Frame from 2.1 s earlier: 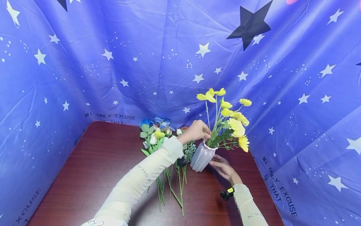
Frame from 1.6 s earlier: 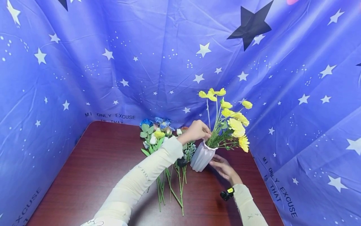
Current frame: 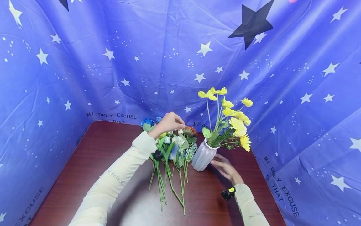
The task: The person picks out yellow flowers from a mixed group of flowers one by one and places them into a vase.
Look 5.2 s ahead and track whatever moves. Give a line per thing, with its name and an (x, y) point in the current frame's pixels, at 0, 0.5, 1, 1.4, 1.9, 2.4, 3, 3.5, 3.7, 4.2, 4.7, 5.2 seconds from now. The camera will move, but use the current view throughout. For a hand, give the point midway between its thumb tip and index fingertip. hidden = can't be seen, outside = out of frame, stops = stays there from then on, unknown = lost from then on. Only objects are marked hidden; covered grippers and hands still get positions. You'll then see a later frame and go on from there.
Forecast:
yellow poppy flower: (162, 136) (162, 136) (162, 136) (162, 136) (162, 136) (162, 136) (161, 134) (161, 134) (162, 134) (165, 132) (171, 130) (177, 125)
left hand: (190, 127) (175, 133) (167, 139) (164, 141) (162, 143) (162, 145) (162, 147) (162, 147) (162, 147) (164, 145) (167, 142) (172, 139)

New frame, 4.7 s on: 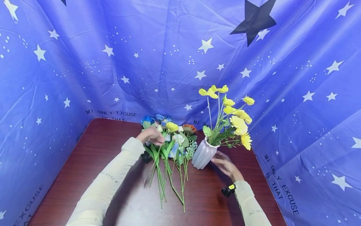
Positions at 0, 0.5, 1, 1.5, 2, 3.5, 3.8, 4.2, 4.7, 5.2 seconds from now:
yellow poppy flower: (171, 128) (177, 123) (183, 117) (191, 111) (191, 103) (192, 86) (192, 85) (196, 87) (201, 95) (209, 103)
left hand: (167, 140) (173, 138) (179, 133) (187, 127) (192, 121) (201, 104) (203, 103) (206, 105) (209, 111) (214, 119)

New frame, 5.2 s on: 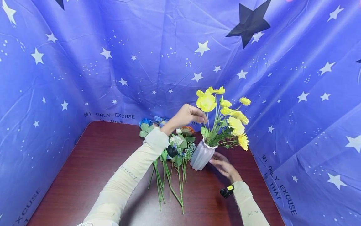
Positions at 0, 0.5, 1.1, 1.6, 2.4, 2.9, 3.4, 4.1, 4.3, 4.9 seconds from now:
yellow poppy flower: (206, 104) (208, 109) (211, 111) (214, 110) (218, 117) (216, 121) (216, 123) stops
left hand: (211, 120) (212, 124) (214, 125) (216, 126) (215, 132) (214, 136) (213, 138) stops

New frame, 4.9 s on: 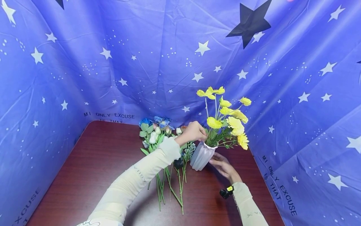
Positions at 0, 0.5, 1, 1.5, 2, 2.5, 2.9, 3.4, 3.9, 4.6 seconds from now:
left hand: (212, 138) (210, 140) (210, 141) (211, 142) (210, 141) (207, 137) (196, 129) (178, 113) (166, 92) (160, 99)
right hand: (215, 158) (215, 158) (216, 158) (215, 158) (216, 159) (217, 157) (229, 147) (267, 125) (258, 100) (196, 109)

